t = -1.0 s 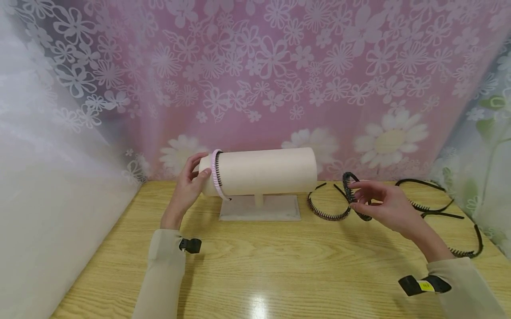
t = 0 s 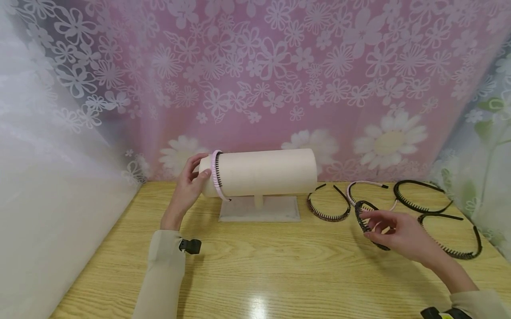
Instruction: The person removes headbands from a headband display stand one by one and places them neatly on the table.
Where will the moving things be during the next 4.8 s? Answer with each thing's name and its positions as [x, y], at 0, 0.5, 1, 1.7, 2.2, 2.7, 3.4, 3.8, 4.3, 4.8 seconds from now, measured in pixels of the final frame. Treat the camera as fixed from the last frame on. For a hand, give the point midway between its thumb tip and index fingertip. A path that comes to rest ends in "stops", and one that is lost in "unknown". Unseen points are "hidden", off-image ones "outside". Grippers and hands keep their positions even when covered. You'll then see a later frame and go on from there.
black toothed headband: [370, 224] [377, 233] [386, 236] [390, 236] stops
right hand: [366, 224] [369, 238] [373, 246] [376, 244] [379, 233] [384, 218] [380, 202] [370, 195] [350, 183] [329, 175]

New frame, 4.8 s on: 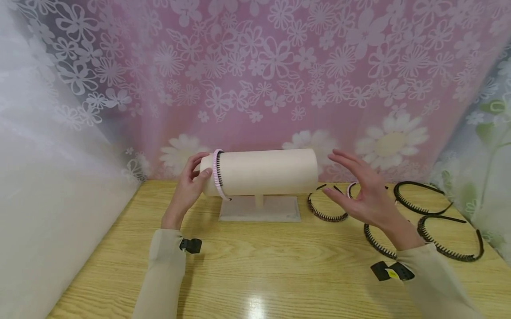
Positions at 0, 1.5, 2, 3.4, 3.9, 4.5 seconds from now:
right hand: [330, 175] [266, 162] [253, 159] [224, 162] stops

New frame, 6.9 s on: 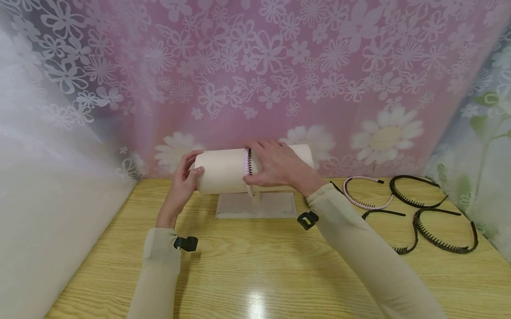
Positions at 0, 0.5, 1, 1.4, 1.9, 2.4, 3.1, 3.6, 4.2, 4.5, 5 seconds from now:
pink headband with black teeth: [248, 171] [253, 171] [257, 170] [262, 171] [270, 170] [276, 170] [284, 168] [288, 168] [295, 168] [298, 167] [302, 166]
right hand: [249, 160] [254, 160] [259, 160] [264, 161] [274, 161] [279, 160] [286, 160] [291, 160] [298, 160] [300, 160] [304, 158]

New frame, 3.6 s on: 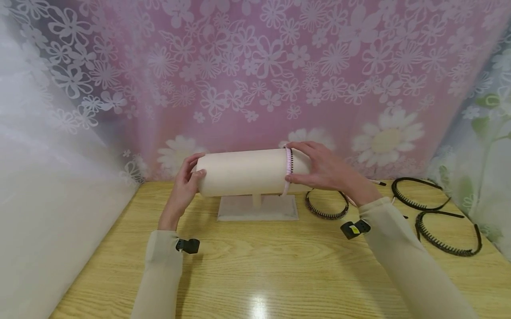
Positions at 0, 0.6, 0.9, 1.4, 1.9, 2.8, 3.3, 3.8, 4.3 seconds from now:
pink headband with black teeth: [289, 170] [296, 170] [299, 169] [303, 169] [307, 167] [312, 166] [315, 165] [319, 164] [326, 168]
right hand: [292, 162] [298, 163] [300, 163] [304, 160] [308, 158] [320, 165] [323, 167] [328, 170] [335, 178]

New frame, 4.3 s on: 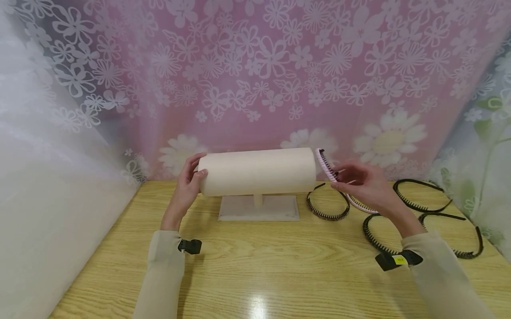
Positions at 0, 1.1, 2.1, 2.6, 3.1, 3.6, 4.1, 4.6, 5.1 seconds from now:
pink headband with black teeth: [327, 168] [339, 191] [337, 216] [335, 232] [333, 236] [333, 239] [334, 241] [336, 239] [338, 238]
right hand: [337, 179] [349, 204] [348, 230] [346, 246] [343, 252] [339, 259] [339, 262] [342, 261] [348, 261]

